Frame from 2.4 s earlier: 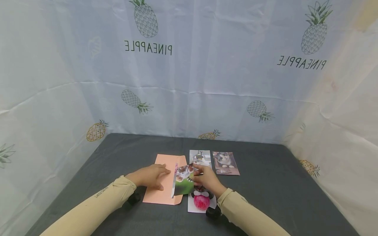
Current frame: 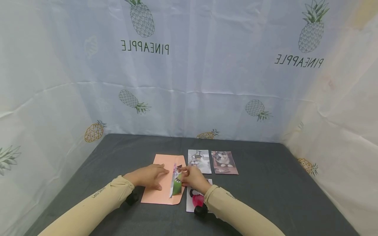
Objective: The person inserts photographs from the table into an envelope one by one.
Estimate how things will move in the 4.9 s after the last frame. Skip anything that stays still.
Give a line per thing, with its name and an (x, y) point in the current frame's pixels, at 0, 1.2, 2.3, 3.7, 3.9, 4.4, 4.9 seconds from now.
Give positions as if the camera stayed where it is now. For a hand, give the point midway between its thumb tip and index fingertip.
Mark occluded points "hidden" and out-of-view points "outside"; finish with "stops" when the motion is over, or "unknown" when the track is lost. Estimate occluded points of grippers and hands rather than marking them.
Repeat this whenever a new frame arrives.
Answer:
right hand: (180, 178) (176, 181) (175, 181) (174, 179) (175, 177) (194, 171) (210, 179)

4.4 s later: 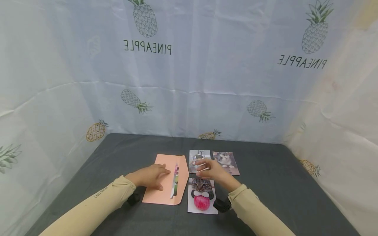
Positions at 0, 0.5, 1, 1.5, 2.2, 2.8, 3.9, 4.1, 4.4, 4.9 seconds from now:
tabby cat photo with pink ball: (203, 195) (203, 195) (203, 195) (203, 195) (203, 196) (203, 196) (204, 182) (202, 179) (200, 176) (197, 173)
right hand: (196, 171) (212, 180) (213, 187) (213, 189) (214, 190) (214, 188) (215, 172) (213, 169) (210, 165) (206, 161)

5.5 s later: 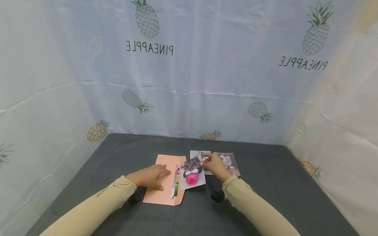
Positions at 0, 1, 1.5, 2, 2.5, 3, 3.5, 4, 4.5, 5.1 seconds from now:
tabby cat photo with pink ball: (193, 173) (190, 173) (189, 175) (188, 178) (185, 180) (185, 181) (185, 181) (183, 181) stops
right hand: (201, 162) (198, 161) (196, 163) (195, 166) (192, 169) (192, 173) (192, 176) (189, 177) (186, 176) (183, 177)

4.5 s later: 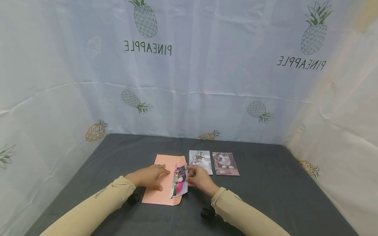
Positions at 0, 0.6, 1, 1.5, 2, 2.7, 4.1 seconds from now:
right hand: (185, 176) (182, 177) (182, 178) (180, 180) (179, 181) (178, 183) (176, 184)

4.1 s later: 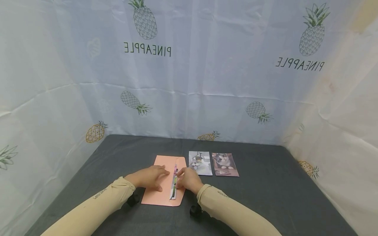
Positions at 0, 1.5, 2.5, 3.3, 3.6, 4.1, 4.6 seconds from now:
right hand: (175, 184) (177, 180) (221, 153) (234, 164) (233, 165) (233, 165) (235, 159)

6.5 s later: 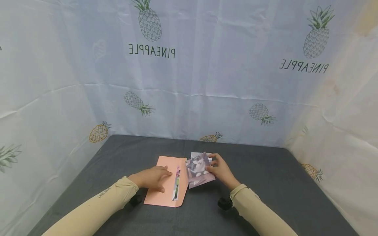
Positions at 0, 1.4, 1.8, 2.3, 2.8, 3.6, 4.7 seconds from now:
mauve photo of gray and white cat: (200, 170) (193, 174) (193, 176) (192, 178) (190, 181) (189, 182) (186, 182)
right hand: (207, 164) (199, 167) (198, 169) (196, 171) (193, 173) (196, 178) (194, 184)

